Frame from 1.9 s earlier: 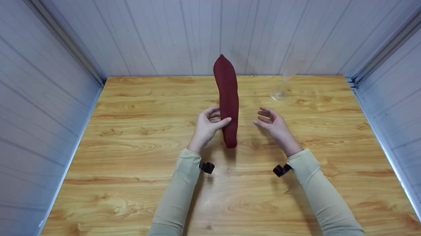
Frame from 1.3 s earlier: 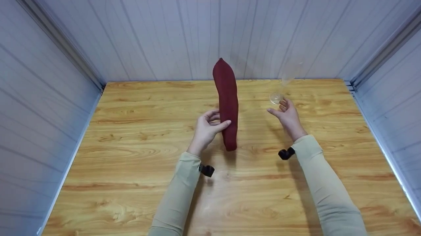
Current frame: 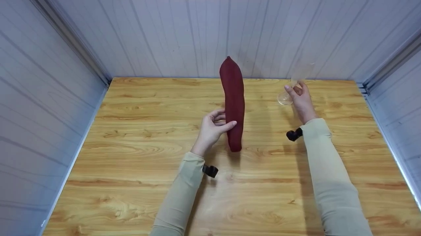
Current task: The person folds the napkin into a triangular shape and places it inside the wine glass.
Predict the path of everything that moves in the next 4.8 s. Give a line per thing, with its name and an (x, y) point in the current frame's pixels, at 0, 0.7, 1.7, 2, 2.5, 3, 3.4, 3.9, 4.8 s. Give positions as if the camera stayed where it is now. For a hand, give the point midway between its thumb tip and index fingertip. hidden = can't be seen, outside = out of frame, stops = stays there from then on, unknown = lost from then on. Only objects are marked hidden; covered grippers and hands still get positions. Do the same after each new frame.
clear stemmed wine glass: (295, 81) (296, 85) (298, 92) (292, 98) (273, 120) (256, 144) (246, 153) stops
right hand: (291, 81) (293, 80) (293, 91) (285, 98) (268, 118) (252, 144) (242, 154) (239, 154) (249, 138)

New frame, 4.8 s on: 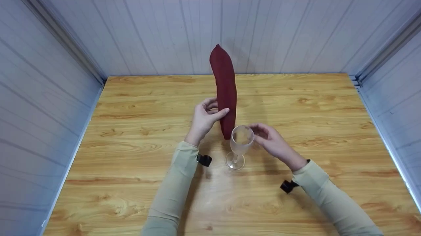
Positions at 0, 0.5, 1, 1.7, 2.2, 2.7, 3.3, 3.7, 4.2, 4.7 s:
dark red cloth napkin: (226, 92) (226, 89) (229, 86) (234, 85) (236, 82) (238, 81) (239, 88) (239, 95) (241, 95) (244, 97)
left hand: (223, 102) (224, 97) (226, 92) (232, 92) (235, 87) (234, 84) (235, 92) (234, 99) (235, 106) (235, 111)
right hand: (245, 132) (235, 117) (233, 114) (239, 108) (241, 104) (242, 102) (243, 110) (242, 118) (242, 123) (239, 123)

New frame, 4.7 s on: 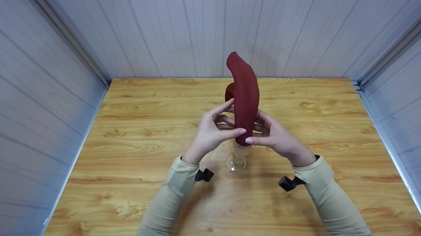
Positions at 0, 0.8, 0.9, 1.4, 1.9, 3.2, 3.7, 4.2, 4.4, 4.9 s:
dark red cloth napkin: (246, 100) (246, 97) (247, 97) (249, 94) (249, 96) (244, 106) (244, 110) (245, 108) (246, 105) (243, 115)
left hand: (237, 113) (237, 118) (237, 118) (237, 114) (236, 122) (235, 121) (236, 122) (235, 128) stops
right hand: (241, 126) (243, 115) (242, 115) (241, 115) (240, 123) (241, 122) (242, 125) (240, 127) (240, 126) (243, 133)

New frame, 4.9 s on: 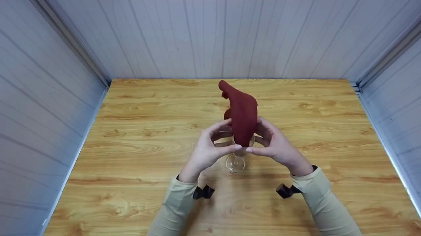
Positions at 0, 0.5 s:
dark red cloth napkin: (243, 115) (242, 96)
clear stemmed wine glass: (241, 150) (238, 132)
left hand: (235, 131) (234, 113)
right hand: (243, 134) (240, 114)

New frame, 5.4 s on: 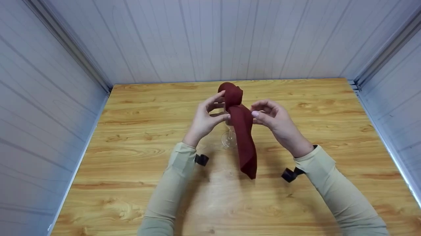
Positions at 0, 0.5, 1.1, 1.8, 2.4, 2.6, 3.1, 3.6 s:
dark red cloth napkin: (240, 118) (238, 116) (238, 116) (238, 116) (235, 113) (234, 113) (231, 111) (230, 113)
left hand: (225, 103) (225, 103) (225, 103) (214, 76) (213, 83) (214, 90) (212, 107) (213, 115)
right hand: (250, 109) (241, 110) (240, 115) (248, 112) (239, 122) (240, 119) (246, 110) (245, 110)

